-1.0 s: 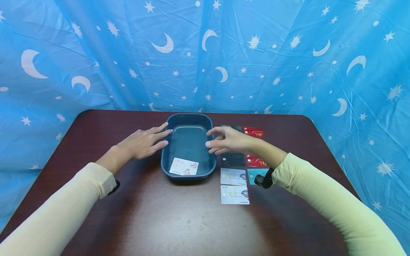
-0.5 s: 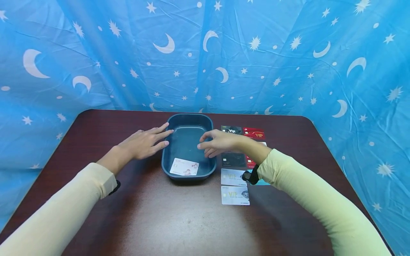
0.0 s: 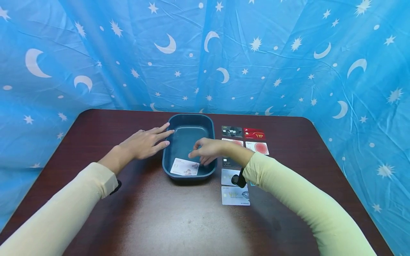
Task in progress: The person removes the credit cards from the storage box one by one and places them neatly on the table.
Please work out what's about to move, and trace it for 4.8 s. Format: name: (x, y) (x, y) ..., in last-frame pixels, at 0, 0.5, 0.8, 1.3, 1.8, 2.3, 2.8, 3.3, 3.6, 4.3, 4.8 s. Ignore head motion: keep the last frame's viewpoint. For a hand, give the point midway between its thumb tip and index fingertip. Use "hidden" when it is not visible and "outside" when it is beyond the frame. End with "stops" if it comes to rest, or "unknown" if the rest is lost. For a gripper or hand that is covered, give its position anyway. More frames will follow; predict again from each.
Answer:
right hand: (186, 155) (181, 157) (181, 157) (180, 163) (179, 159) (178, 161) (175, 168) (175, 172) (176, 173) (182, 168) (183, 160)

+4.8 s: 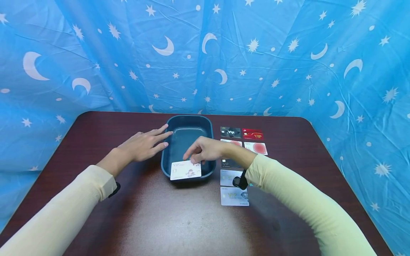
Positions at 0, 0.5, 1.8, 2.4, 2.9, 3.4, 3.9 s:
white card with cartoon figure: (186, 170) (195, 159) (249, 179) (264, 192) (265, 195) stops
right hand: (182, 161) (193, 152) (250, 170) (265, 183) (266, 189) stops

